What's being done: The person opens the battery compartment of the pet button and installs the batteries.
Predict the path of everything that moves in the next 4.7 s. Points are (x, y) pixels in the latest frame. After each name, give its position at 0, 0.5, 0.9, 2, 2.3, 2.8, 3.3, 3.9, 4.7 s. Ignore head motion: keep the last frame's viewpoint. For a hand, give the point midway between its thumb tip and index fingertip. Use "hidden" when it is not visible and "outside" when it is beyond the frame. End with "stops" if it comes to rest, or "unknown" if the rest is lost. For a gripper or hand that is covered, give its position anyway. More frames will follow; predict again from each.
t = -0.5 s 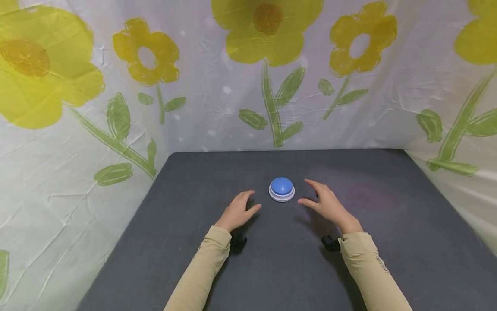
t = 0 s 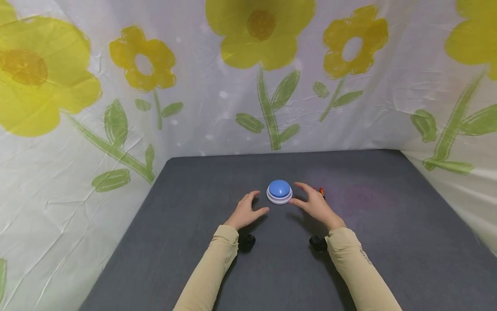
blue and white round pet button: (280, 192) (280, 192) (280, 192) (279, 190) (276, 191) (275, 192) (275, 195) (275, 200) (275, 206)
left hand: (260, 199) (264, 196) (265, 194) (267, 191) (263, 192) (261, 192) (265, 195) (267, 201) (269, 207)
right hand: (288, 192) (282, 193) (283, 192) (282, 190) (280, 192) (282, 194) (282, 192) (281, 194) (280, 200)

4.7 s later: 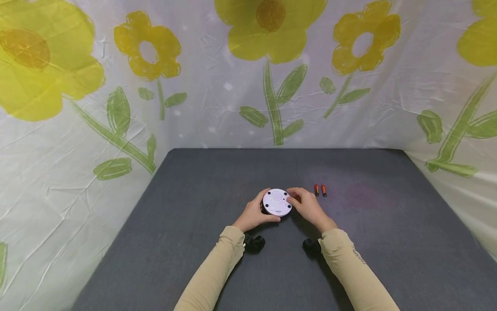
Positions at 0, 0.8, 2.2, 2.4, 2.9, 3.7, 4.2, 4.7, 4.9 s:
white plastic battery cover: (277, 206) (275, 206) (274, 206) (274, 206) (275, 206) (279, 207) (330, 200) (355, 202) (355, 204)
right hand: (282, 196) (274, 209) (274, 208) (272, 207) (273, 207) (277, 209) (325, 202) (351, 205) (352, 206)

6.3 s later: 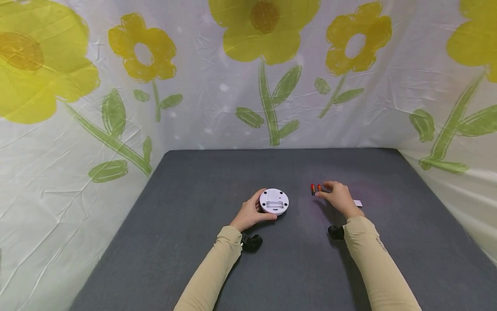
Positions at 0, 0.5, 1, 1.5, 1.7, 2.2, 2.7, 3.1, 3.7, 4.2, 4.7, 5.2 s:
red and black battery: (319, 187) (320, 189) (319, 189) (322, 185) (319, 181) (289, 193) (276, 204) stops
right hand: (315, 189) (314, 191) (314, 194) (320, 187) (318, 183) (289, 194) (275, 203) (274, 203) (279, 200) stops

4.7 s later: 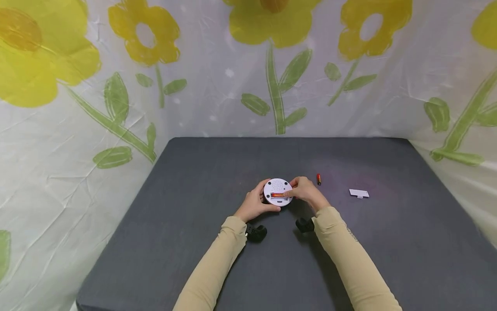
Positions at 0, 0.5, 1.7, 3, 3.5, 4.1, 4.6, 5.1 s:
red and black battery: (318, 179) (318, 179) (319, 179) (318, 180) (313, 175) (298, 177) (283, 192) (275, 196)
right hand: (282, 192) (281, 190) (313, 181) (315, 182) (311, 175) (293, 174) (276, 188) (269, 197)

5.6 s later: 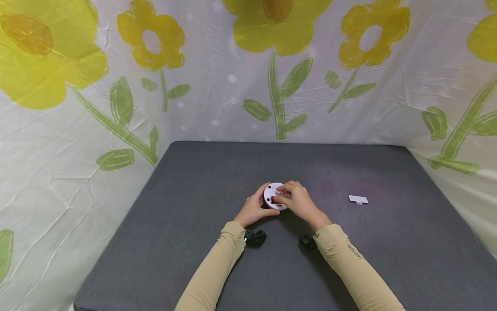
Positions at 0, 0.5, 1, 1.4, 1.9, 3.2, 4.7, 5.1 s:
white plastic battery cover: (358, 200) (358, 200) (358, 200) (358, 200) (358, 200) (357, 200) (279, 202) (278, 202)
right hand: (270, 195) (272, 190) (272, 192) (281, 189) (324, 193) (352, 203) (276, 204) (275, 204)

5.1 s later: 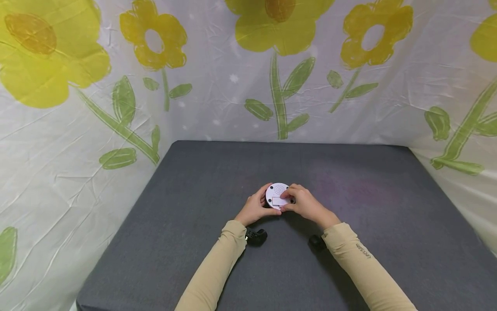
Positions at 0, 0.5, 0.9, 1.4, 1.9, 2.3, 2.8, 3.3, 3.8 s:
blue and white round pet button: (279, 197) (279, 197) (279, 196) (279, 196) (280, 196) (280, 196) (280, 197) (282, 193) (286, 184)
right hand: (276, 204) (276, 203) (276, 203) (276, 201) (282, 195) (283, 197) (284, 199) (288, 189) (291, 184)

